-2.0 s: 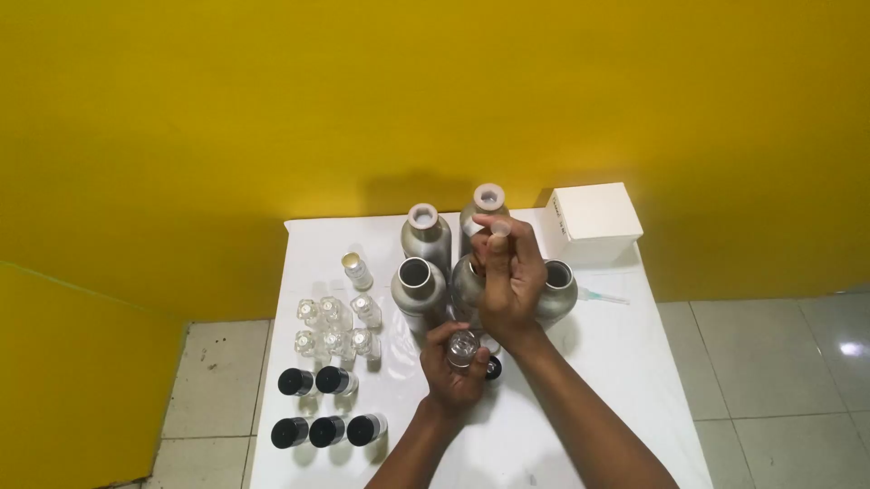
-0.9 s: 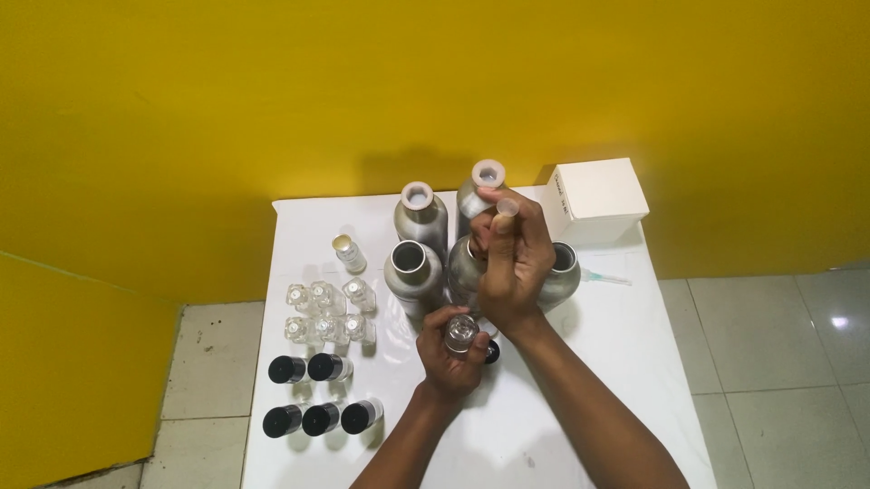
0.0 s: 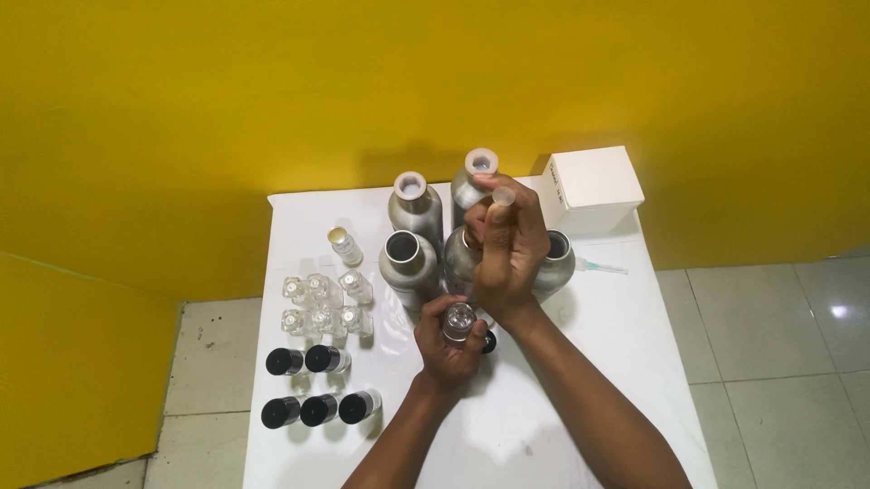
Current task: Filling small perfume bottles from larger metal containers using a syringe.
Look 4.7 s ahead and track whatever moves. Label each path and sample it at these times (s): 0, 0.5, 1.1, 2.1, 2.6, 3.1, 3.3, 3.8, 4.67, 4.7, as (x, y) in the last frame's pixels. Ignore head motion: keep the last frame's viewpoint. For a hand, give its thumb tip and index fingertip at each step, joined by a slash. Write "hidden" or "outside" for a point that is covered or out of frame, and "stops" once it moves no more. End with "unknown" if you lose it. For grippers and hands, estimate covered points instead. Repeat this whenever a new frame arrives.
clear plastic syringe: (491, 215) (493, 218) (511, 198) (499, 209) (516, 198) (517, 184) (508, 185) (525, 198) (520, 321) (520, 317)
small clear glass perfume bottle: (458, 322) (460, 321) (462, 320) (451, 319) (451, 316) (456, 316) (456, 318) (463, 326) (454, 342) (453, 340)
left hand: (485, 321)/(467, 299) (486, 320)/(468, 297) (489, 320)/(469, 298) (482, 317)/(459, 296) (474, 314)/(453, 294) (478, 314)/(459, 296) (477, 315)/(458, 297) (486, 331)/(463, 295) (467, 350)/(447, 326) (468, 349)/(447, 324)
right hand: (508, 201)/(480, 176) (513, 204)/(487, 177) (531, 180)/(514, 139) (520, 190)/(497, 161) (561, 179)/(527, 120) (505, 204)/(504, 130) (489, 205)/(492, 143) (504, 212)/(509, 178) (616, 319)/(526, 333) (620, 316)/(524, 335)

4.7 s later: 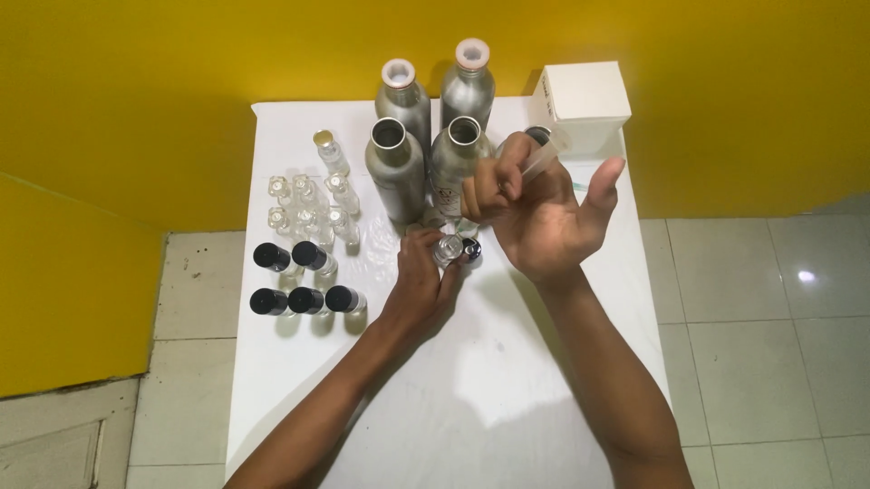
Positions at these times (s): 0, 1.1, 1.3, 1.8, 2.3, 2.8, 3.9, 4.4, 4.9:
clear plastic syringe: (517, 177) (498, 201) stops
left hand: (462, 260)/(442, 237) (451, 249)/(444, 215) (453, 249)/(446, 219) (453, 249)/(444, 220) (456, 252)/(441, 217) (451, 250)/(446, 218) (462, 249)/(452, 233) (467, 253)/(455, 222) (458, 245)/(458, 219)
right hand: (618, 165)/(520, 198) (555, 158)/(517, 219) (549, 160)/(512, 218) (551, 162)/(517, 219) (550, 164)/(522, 220) (549, 166)/(521, 218) (543, 163)/(515, 219) stops

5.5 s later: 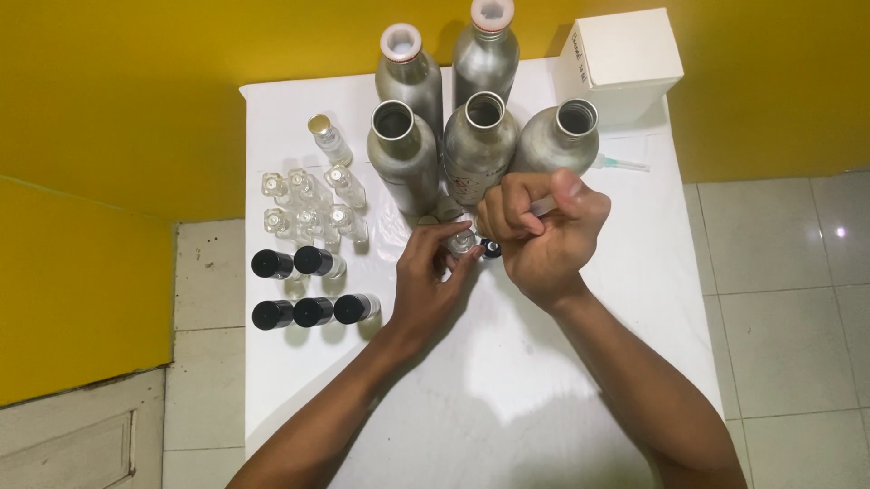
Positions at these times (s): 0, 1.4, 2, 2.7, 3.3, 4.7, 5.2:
clear plastic syringe: (522, 213) (517, 219) (510, 220) (509, 221) (509, 219) (469, 193) (472, 192)
right hand: (568, 175)/(541, 232) (546, 187)/(538, 240) (534, 193)/(532, 244) (537, 190)/(531, 243) (536, 189)/(533, 242) (459, 153)/(479, 206) (489, 160)/(471, 209)

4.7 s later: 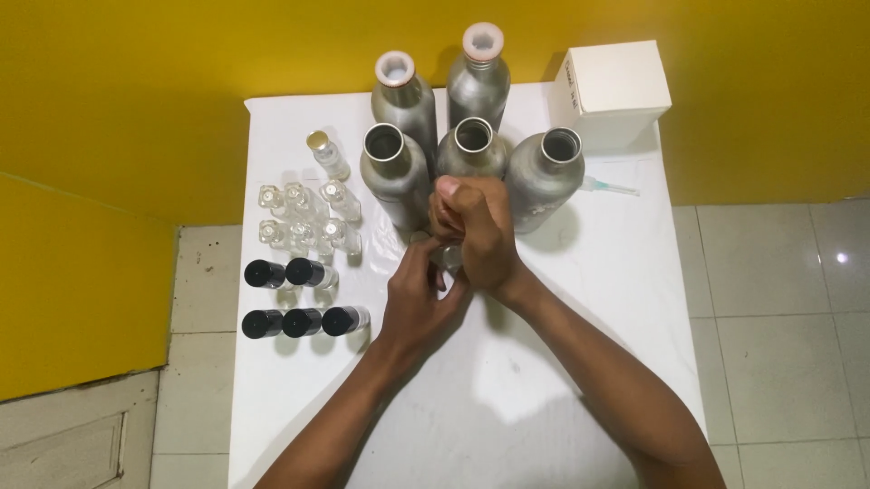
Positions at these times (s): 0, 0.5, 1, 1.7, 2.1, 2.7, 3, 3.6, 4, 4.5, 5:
clear plastic syringe: (453, 217) (454, 217) (457, 221) (466, 209) (485, 197) (492, 197) (497, 196) (650, 119) (624, 107) (622, 105) (608, 100)
right hand: (443, 180)/(463, 229) (470, 188)/(455, 232) (478, 197)/(453, 233) (477, 194)/(458, 215) (501, 184)/(452, 198) (518, 181)/(467, 200) (538, 175)/(475, 198) (834, 113)/(698, 144) (736, 79)/(633, 126) (720, 70)/(629, 126) (699, 67)/(620, 125)

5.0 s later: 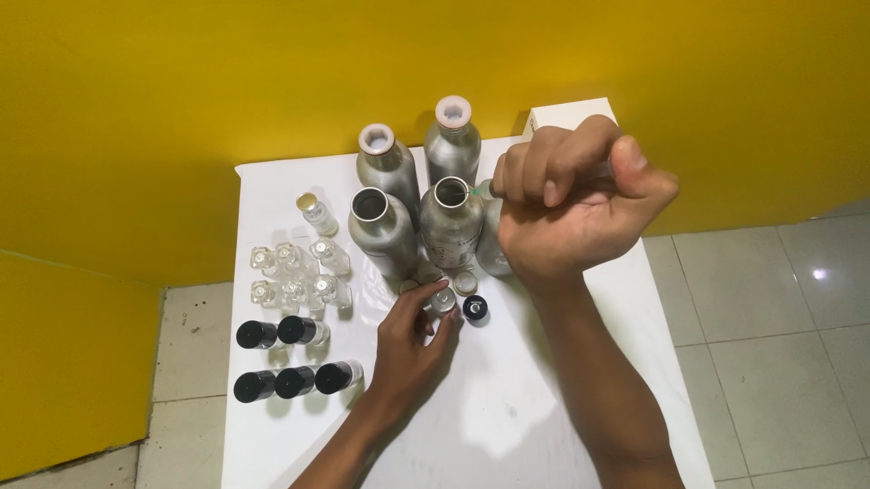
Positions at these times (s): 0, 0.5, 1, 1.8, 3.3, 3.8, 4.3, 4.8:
clear plastic syringe: (560, 178) (548, 182) (541, 182) (545, 181) (532, 149) (508, 127) (501, 129) (501, 126)
right hand: (631, 151)/(573, 197) (609, 160)/(557, 197) (601, 156)/(553, 195) (604, 159)/(557, 196) (597, 136)/(541, 119) (551, 99)/(503, 101) (527, 94)/(504, 95) (532, 107)/(476, 90)

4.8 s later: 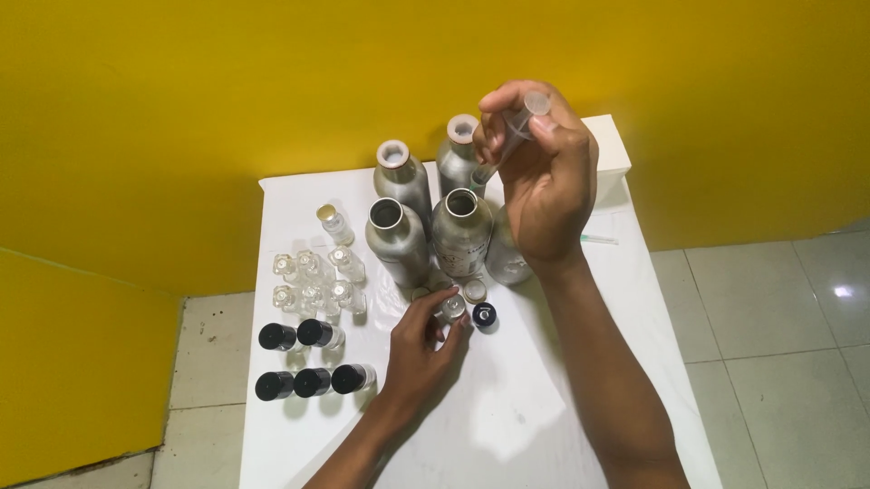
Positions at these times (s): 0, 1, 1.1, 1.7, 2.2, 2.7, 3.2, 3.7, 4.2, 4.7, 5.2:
clear plastic syringe: (510, 140) (525, 131) (526, 131) (516, 140) (517, 139) (517, 140) (517, 141) (513, 142) (513, 144) (517, 145) (538, 142)
right hand: (539, 123)/(488, 107) (565, 112)/(522, 71) (566, 111)/(522, 66) (575, 96)/(488, 97) (575, 101)/(495, 93) (573, 98)/(495, 97) (568, 99)/(500, 107) (563, 100)/(485, 103) (560, 105)/(485, 118) (566, 105)/(489, 114) (599, 97)/(516, 109)

